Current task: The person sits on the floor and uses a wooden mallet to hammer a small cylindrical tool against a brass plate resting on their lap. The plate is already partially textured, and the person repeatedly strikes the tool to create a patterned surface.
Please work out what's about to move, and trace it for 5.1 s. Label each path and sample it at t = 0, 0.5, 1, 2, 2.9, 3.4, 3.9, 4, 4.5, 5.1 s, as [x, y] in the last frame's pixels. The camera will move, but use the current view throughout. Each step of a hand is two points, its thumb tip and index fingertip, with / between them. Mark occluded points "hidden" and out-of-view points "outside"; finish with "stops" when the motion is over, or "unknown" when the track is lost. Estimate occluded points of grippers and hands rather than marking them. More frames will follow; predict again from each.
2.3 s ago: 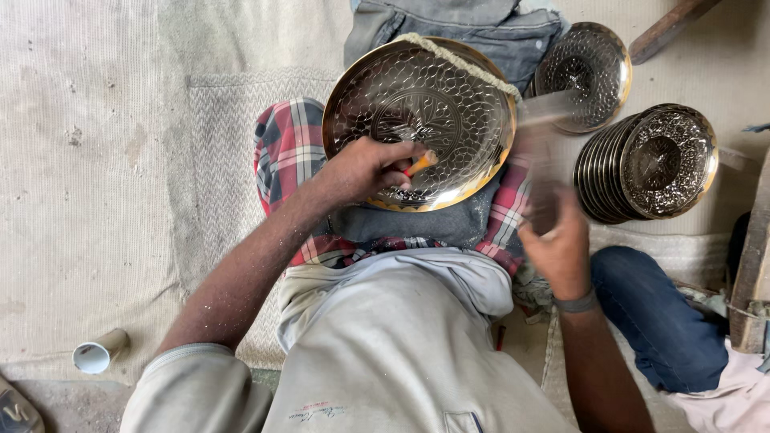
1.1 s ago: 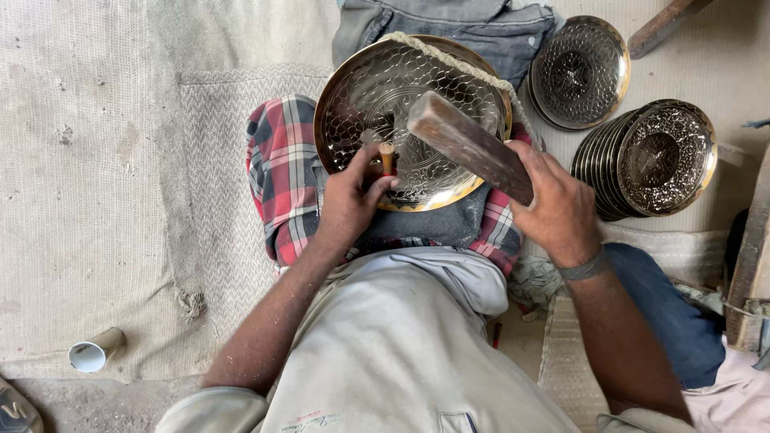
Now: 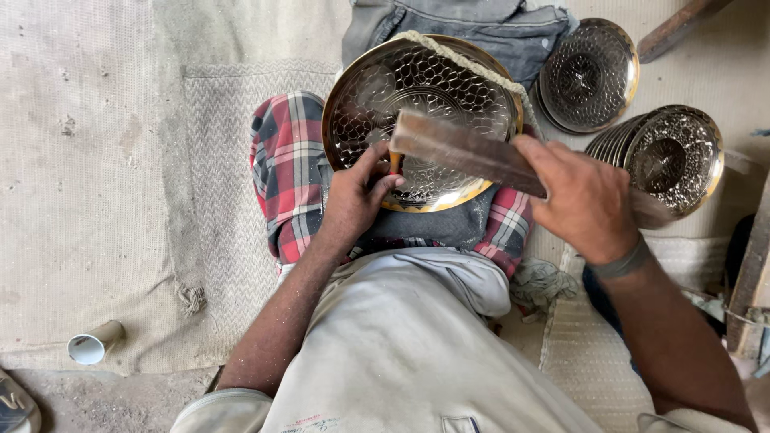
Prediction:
long wooden mallet bar: [523, 171] [529, 172] [511, 167] [524, 170] [520, 176] [513, 177] [523, 196] [516, 199] [542, 221] [512, 222]
small orange-handled punch tool: [396, 164] [396, 164] [393, 158] [407, 160] [408, 158] [407, 158] [406, 154] [411, 161] [430, 169] [426, 175]
left hand: [401, 180]/[391, 144] [401, 180]/[393, 144] [399, 173]/[388, 137] [408, 178]/[413, 140] [407, 177]/[415, 139] [406, 175]/[411, 137] [409, 175]/[412, 137] [414, 179]/[420, 143] [419, 185]/[445, 153] [417, 190]/[447, 160]
right hand: [530, 191]/[520, 137] [532, 197]/[523, 143] [524, 199]/[521, 142] [514, 207]/[540, 138] [516, 212]/[544, 155] [523, 203]/[519, 148] [512, 226]/[550, 172] [497, 235]/[542, 179] [501, 243]/[556, 206] [515, 266]/[536, 211]

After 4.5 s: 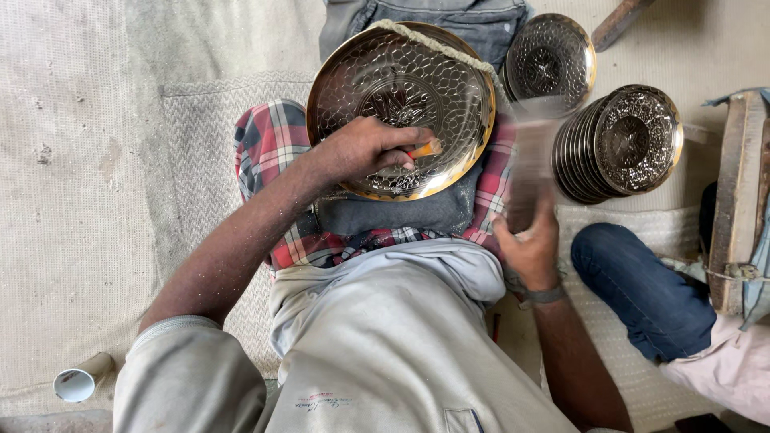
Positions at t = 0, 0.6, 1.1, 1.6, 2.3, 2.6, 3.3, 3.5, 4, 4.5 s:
long wooden mallet bar: [528, 190] [500, 198] [531, 194] [508, 191] [541, 157] [505, 169] [507, 180] [509, 179] [551, 169] [513, 122]
small orange-handled punch tool: [420, 152] [418, 154] [417, 156] [419, 147] [401, 147] [397, 148] [400, 154] [398, 154] [398, 152] [359, 159]
left hand: [411, 167]/[432, 136] [411, 168]/[435, 139] [411, 170]/[438, 141] [411, 162]/[433, 134] [398, 166]/[410, 130] [397, 166]/[409, 130] [396, 169]/[411, 132] [396, 171]/[411, 134] [395, 171]/[409, 134] [372, 170]/[353, 143]
right hand: [493, 218]/[539, 173] [509, 241]/[521, 182] [503, 228]/[558, 173] [509, 229]/[528, 174] [502, 194]/[551, 140] [507, 201]/[526, 152] [499, 215]/[525, 158] [500, 214]/[534, 165] [515, 192]/[545, 163] [467, 162]/[499, 118]

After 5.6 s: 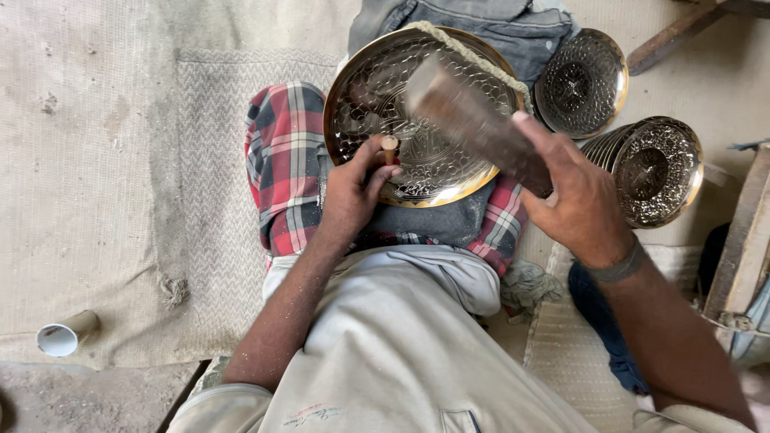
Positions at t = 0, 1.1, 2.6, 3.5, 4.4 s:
long wooden mallet bar: [517, 156] [521, 169] [500, 144] [490, 136] [535, 206]
small orange-handled punch tool: [390, 155] [391, 158] [372, 167] [374, 163] [445, 170]
left hand: [396, 169]/[389, 138] [394, 170]/[389, 142] [389, 176]/[370, 158] [389, 176]/[371, 152] [436, 187]/[457, 154]
right hand: [522, 190]/[527, 122] [531, 182]/[505, 133] [514, 162]/[467, 119] [495, 167]/[484, 89] [536, 226]/[562, 189]

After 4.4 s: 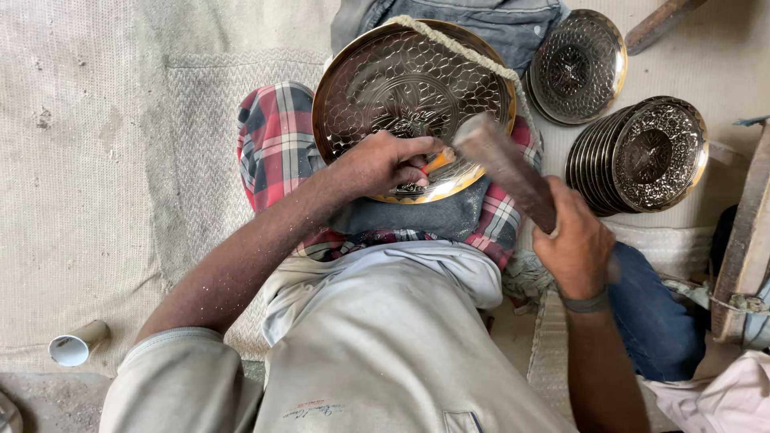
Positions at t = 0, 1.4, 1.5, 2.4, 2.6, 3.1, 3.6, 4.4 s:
long wooden mallet bar: [529, 195] [541, 199] [523, 209] [512, 178] [533, 168] [527, 170] [533, 176] [536, 171]
small orange-handled punch tool: [434, 164] [434, 169] [432, 167] [409, 151] stops
left hand: [426, 181]/[446, 146] [424, 186]/[449, 151] [422, 187]/[445, 148] [410, 170]/[409, 130] stops
right hand: [531, 216]/[556, 176] [534, 237]/[550, 196] [531, 236]/[552, 197] [515, 202]/[537, 147] [528, 186]/[538, 127] [540, 208]/[530, 151] [535, 215]/[540, 155] [537, 191]/[546, 136]

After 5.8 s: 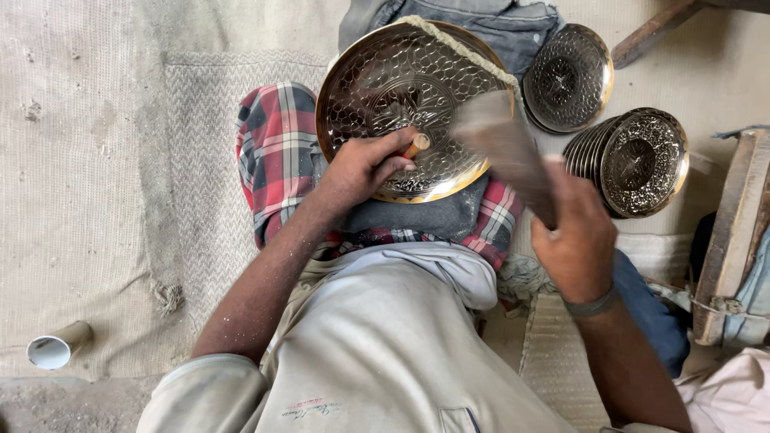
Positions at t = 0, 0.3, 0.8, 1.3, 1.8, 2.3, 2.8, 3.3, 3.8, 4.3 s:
long wooden mallet bar: [527, 178] [639, 170] [501, 94] [501, 150] [528, 164] [506, 150] [479, 164] [558, 204] [514, 224] [572, 235]
small orange-handled punch tool: [413, 149] [356, 146] [361, 153] [367, 158] [368, 154] [369, 151] [406, 156] [449, 162] [454, 182] [450, 178]
left hand: [411, 165]/[417, 131] [378, 156]/[353, 135] [378, 161]/[359, 143] [381, 161]/[365, 153] [381, 164]/[366, 139] [384, 165]/[369, 142] [384, 176]/[381, 165] [443, 174]/[469, 151] [443, 191]/[480, 179] [435, 190]/[468, 173]
right hand: [544, 219]/[537, 165] [519, 178]/[588, 144] [500, 166]/[503, 85] [515, 163]/[478, 119] [527, 164]/[477, 124] [540, 167]/[498, 129] [500, 164]/[459, 130] [524, 236]/[553, 214] [511, 257]/[533, 231] [520, 245]/[553, 231]

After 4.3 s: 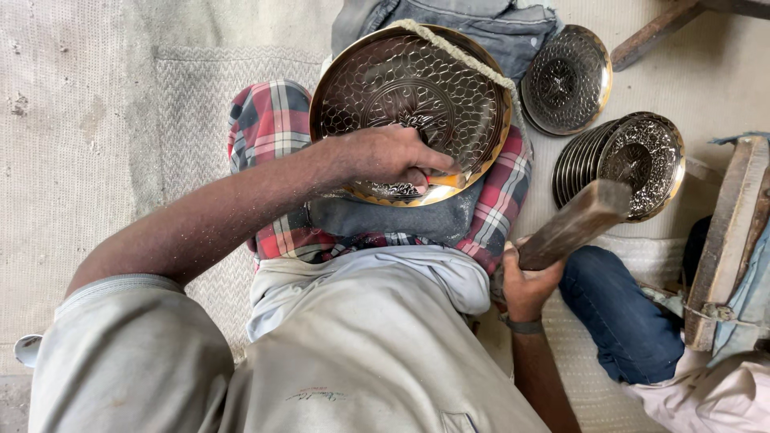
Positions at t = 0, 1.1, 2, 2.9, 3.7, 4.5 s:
long wooden mallet bar: [563, 235] [533, 232] [541, 107] [543, 225] [500, 222] [530, 211]
small orange-handled punch tool: [442, 179] [441, 183] [377, 136] [442, 168] [443, 171] [439, 140]
left hand: [427, 192]/[459, 174] [426, 188]/[461, 180] [386, 158]/[377, 114] [431, 183]/[466, 161] [431, 183]/[466, 165] [436, 162]/[453, 125]
right hand: [513, 246]/[545, 232] [505, 248]/[533, 229] [485, 149]/[533, 113] [507, 247]/[534, 223] [498, 253]/[526, 226] [498, 246]/[527, 214]

